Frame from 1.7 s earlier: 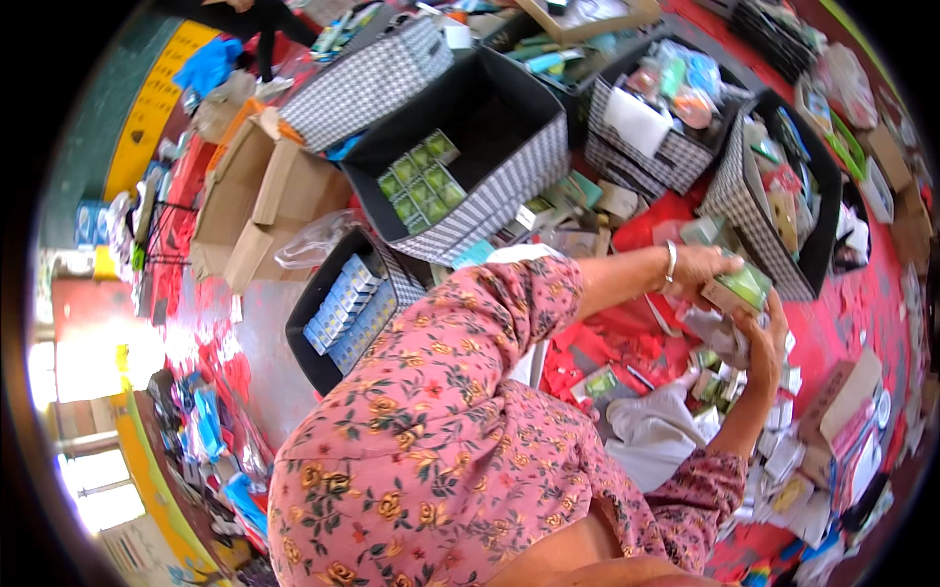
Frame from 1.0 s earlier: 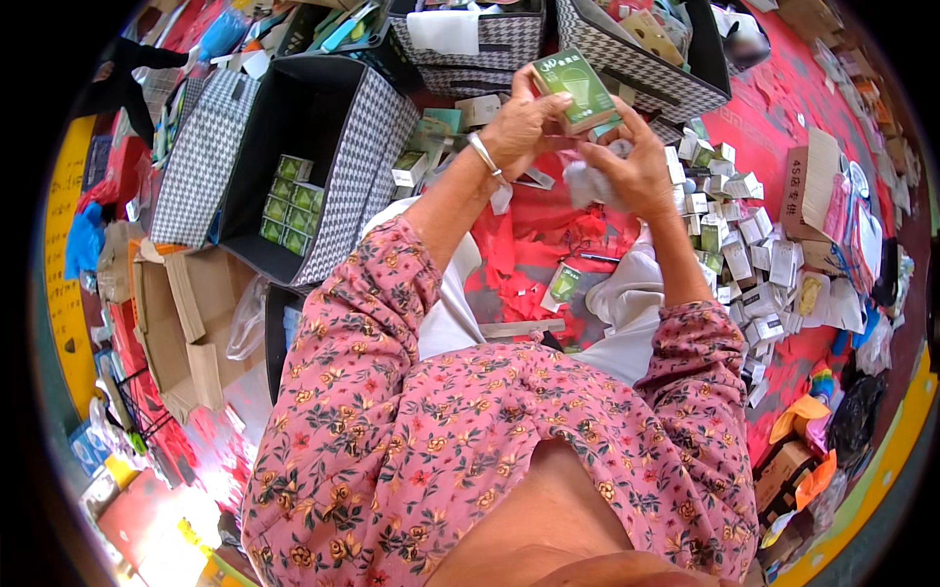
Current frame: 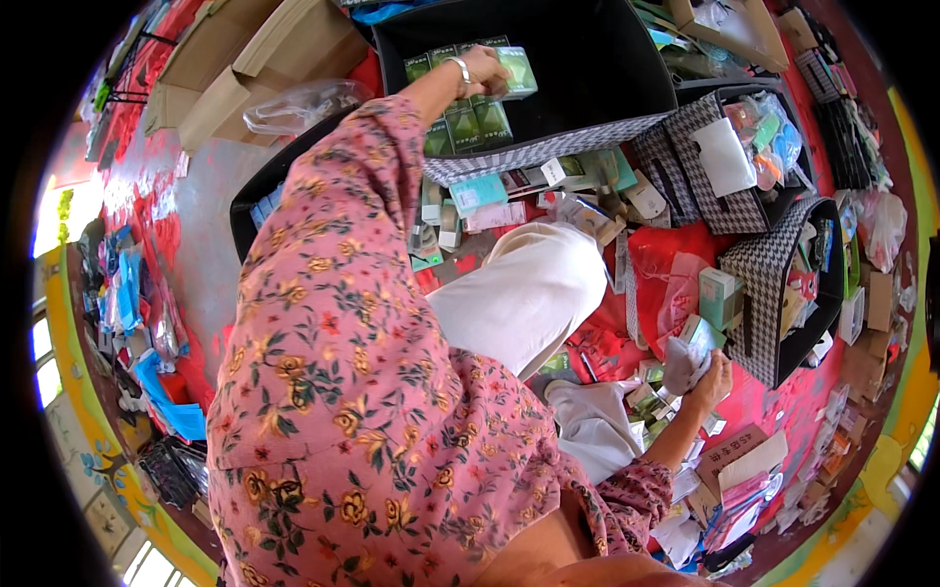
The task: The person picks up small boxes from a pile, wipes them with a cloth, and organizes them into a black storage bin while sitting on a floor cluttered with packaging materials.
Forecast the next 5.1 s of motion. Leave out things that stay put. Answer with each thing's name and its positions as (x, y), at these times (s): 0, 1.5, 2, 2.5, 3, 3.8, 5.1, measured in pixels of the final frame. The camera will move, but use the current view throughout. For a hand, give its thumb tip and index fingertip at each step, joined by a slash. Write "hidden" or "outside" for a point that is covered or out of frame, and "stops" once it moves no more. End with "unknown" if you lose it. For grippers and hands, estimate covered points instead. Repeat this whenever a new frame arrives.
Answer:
green light bulb box: (513, 72) (519, 98) (528, 87) (512, 95) hidden hidden (535, 109)
green light bulb box: hidden hidden hidden hidden (638, 431) (638, 433) (715, 359)
grey wiping cloth: (684, 364) (674, 366) (675, 365) (677, 370) (707, 414) (650, 444) hidden
left hand: (513, 71)/(500, 64) (506, 107)/(520, 76) (513, 109)/(511, 64) (508, 108)/(524, 89) (658, 130)/(685, 102) (631, 316)/(647, 300) (723, 317)/(721, 350)
right hand: (716, 351)/(711, 354) (711, 346)/(705, 351) (710, 345)/(705, 351) (714, 355)/(708, 359) (741, 436)/(738, 430) (630, 437)/(646, 433) (678, 362)/(731, 353)

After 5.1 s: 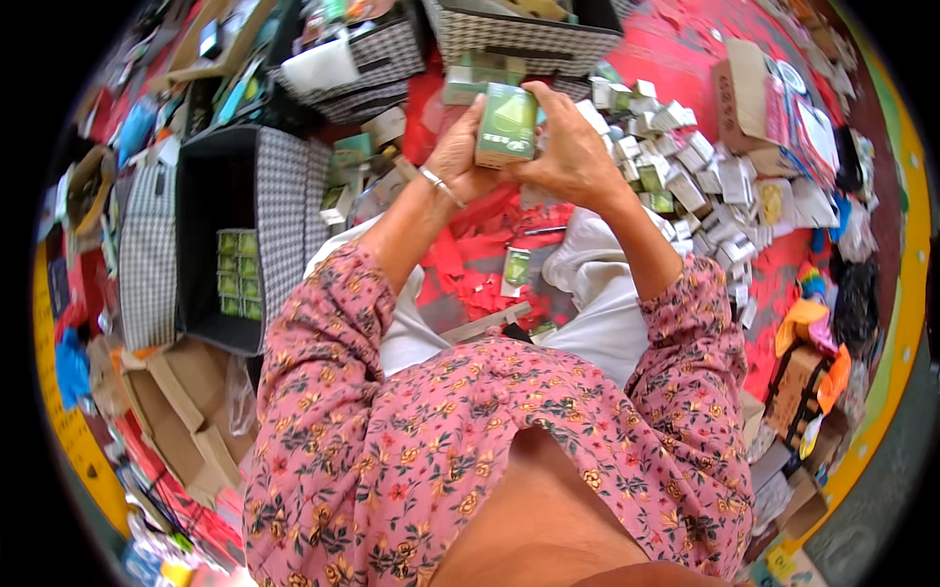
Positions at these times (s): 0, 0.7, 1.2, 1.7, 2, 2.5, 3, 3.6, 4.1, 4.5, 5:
green light bulb box: (507, 125) (523, 156) (490, 107) (512, 127) (528, 151) (495, 95) (473, 109) (471, 99) (488, 75) (481, 96) (488, 116)
grey wiping cloth: hidden (585, 105) (564, 107) (562, 110) (537, 81) (568, 107) (520, 101) (557, 107) (515, 131) (556, 120) (560, 107)
left hand: (476, 92)/(523, 100) (496, 102)/(542, 118) (468, 93)/(510, 85) (477, 98)/(519, 105) (531, 159)/(530, 128) (524, 130)/(478, 59) (445, 89)/(476, 85) (430, 85)/(468, 77) (445, 64)/(479, 59) (441, 69)/(492, 74) (458, 83)/(505, 91)
right hand: (510, 169)/(530, 89) (588, 70)/(594, 71) (592, 56)/(591, 57) (578, 59)/(580, 59) (556, 52)/(552, 55) (575, 65)/(573, 71) (540, 64)/(541, 60) (558, 56)/(550, 68) (489, 109)/(516, 65) (599, 46)/(592, 50) (579, 53)/(581, 55)

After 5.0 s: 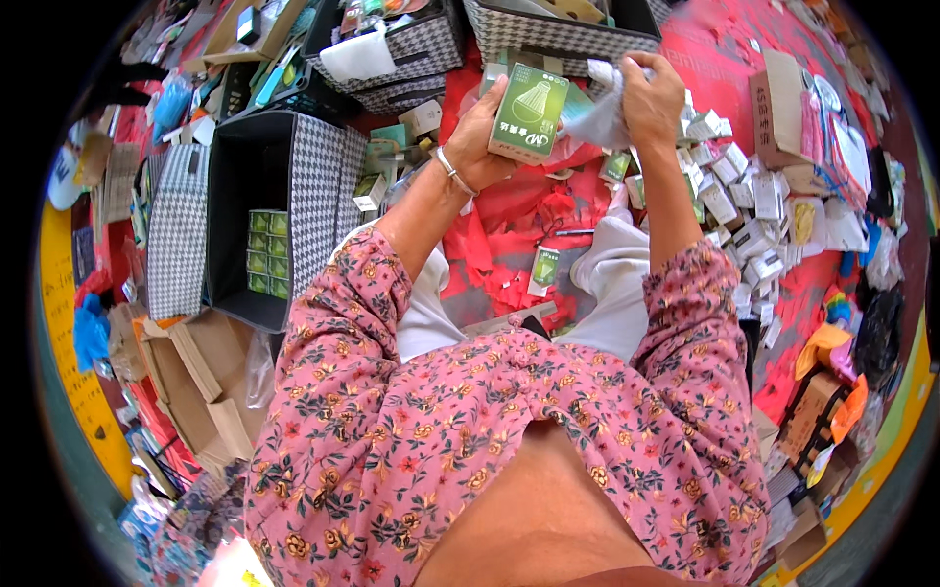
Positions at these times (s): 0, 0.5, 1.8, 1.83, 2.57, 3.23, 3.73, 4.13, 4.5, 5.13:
green light bulb box: (529, 113) (520, 84) (491, 76) (488, 78) (276, 206) (300, 218) hidden hidden hidden hidden
grey wiping cloth: (601, 110) (549, 164) (520, 128) (517, 130) (544, 142) (543, 148) (556, 132) (620, 145) (598, 191) (576, 235)
left hand: (502, 78)/(547, 90) (493, 66)/(496, 68) (496, 77)/(481, 49) (482, 71)/(485, 47) (271, 197)/(266, 210) (312, 215)/(304, 185) (284, 220)/(278, 194) (449, 103)/(457, 83) (502, 114)/(504, 110) (505, 119)/(510, 111)
right hand: (622, 58)/(624, 60) (542, 96)/(535, 102) (503, 123)/(511, 75) (501, 125)/(506, 78) (541, 112)/(538, 90) (546, 121)/(540, 104) (578, 101)/(576, 89) (627, 94)/(635, 100) (558, 233)/(553, 226) (550, 272)/(544, 263)

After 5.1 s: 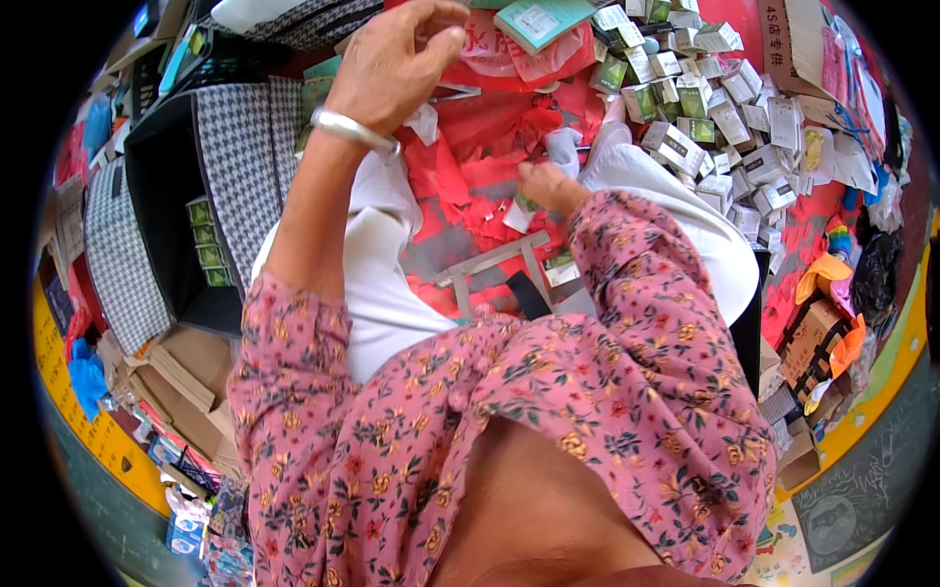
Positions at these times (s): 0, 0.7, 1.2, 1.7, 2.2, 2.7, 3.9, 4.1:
green light bulb box with open flap: (524, 204) (509, 107) (530, 4) outside (507, 81) (506, 76) (486, 65) (488, 61)
grey wiping cloth: (562, 151) hidden hidden (541, 86) (580, 81) (584, 81) (569, 77) (569, 72)
left hand: (455, 32)/(463, 20) (447, 27)/(444, 6) outside outside (542, 27)/(537, 31) outside/(522, 29) outside/(501, 11) outside/(502, 12)
right hand: (536, 195)/(528, 185) (549, 119)/(542, 71) (538, 49)/(579, 2) (505, 56)/outside outside outside (557, 4)/(553, 0) (557, 4)/outside

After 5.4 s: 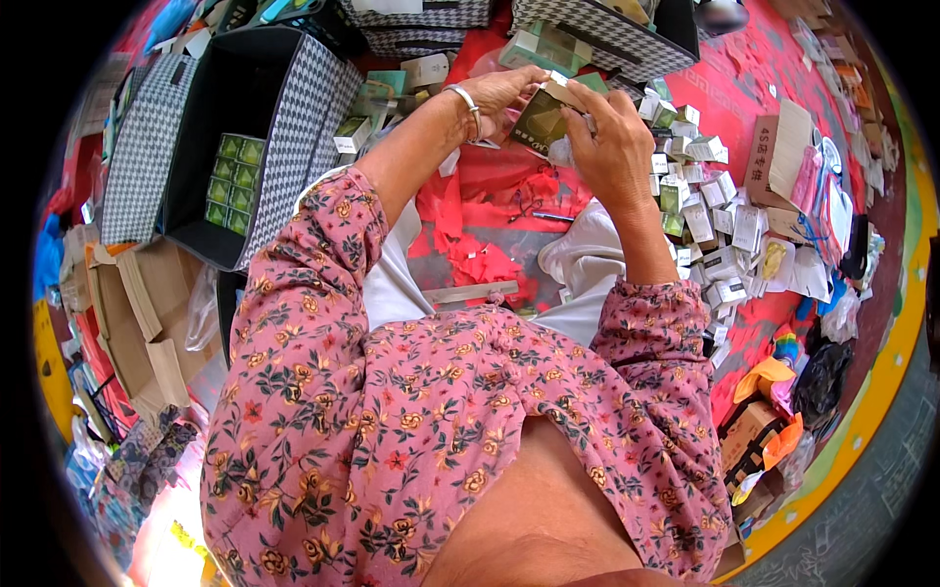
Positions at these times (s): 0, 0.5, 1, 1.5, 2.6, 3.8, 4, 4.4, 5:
left hand: (552, 72)/(550, 92) (553, 70)/(559, 95) (569, 70)/(565, 89) (567, 73)/(568, 94) (569, 69)/(569, 86) (557, 69)/(570, 94) (561, 62)/(580, 93) (560, 57)/(567, 85) (559, 58)/(566, 84)
right hand: (573, 112)/(575, 92) (579, 104)/(586, 86) (593, 103)/(588, 88) (593, 106)/(589, 95) (596, 99)/(591, 92) (591, 105)/(586, 96) (599, 99)/(596, 90) stops

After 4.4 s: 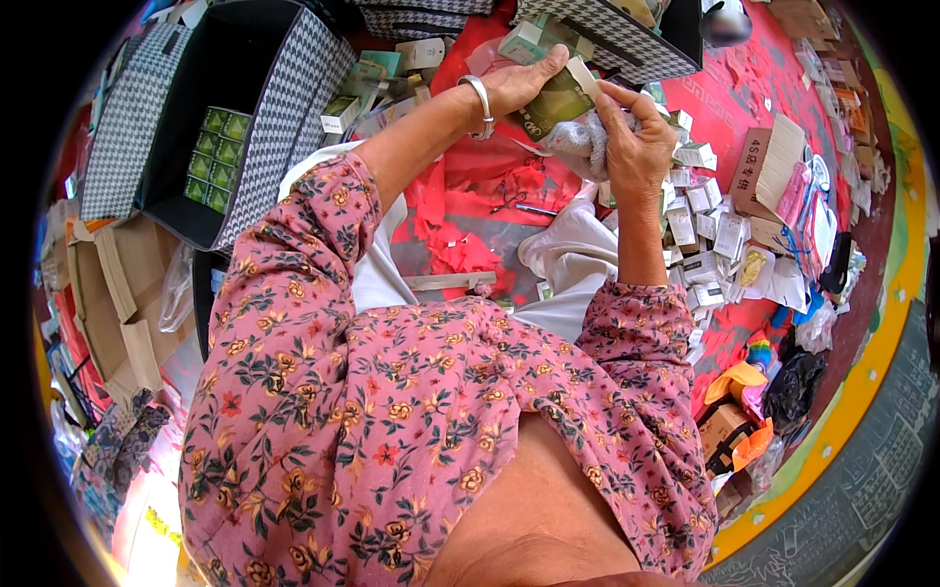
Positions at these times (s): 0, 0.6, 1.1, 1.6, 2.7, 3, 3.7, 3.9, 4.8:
green light bulb box with open flap: (558, 100) (555, 100) (550, 100) (551, 97) (559, 92) (559, 97) (548, 109) stops
left hand: (565, 53)/(566, 81) (565, 53)/(566, 80) (558, 45)/(570, 85) (560, 52)/(569, 80) (573, 59)/(560, 76) (572, 65)/(551, 85) (574, 71)/(563, 94) (579, 73)/(571, 107) (571, 66)/(572, 89)
right hand: (603, 98)/(603, 89) (602, 105)/(601, 89) (582, 101)/(583, 79) (586, 102)/(597, 75) (594, 96)/(601, 87) (594, 99)/(601, 89) (593, 109)/(592, 100) (593, 107)/(592, 100) (590, 111)/(587, 92)

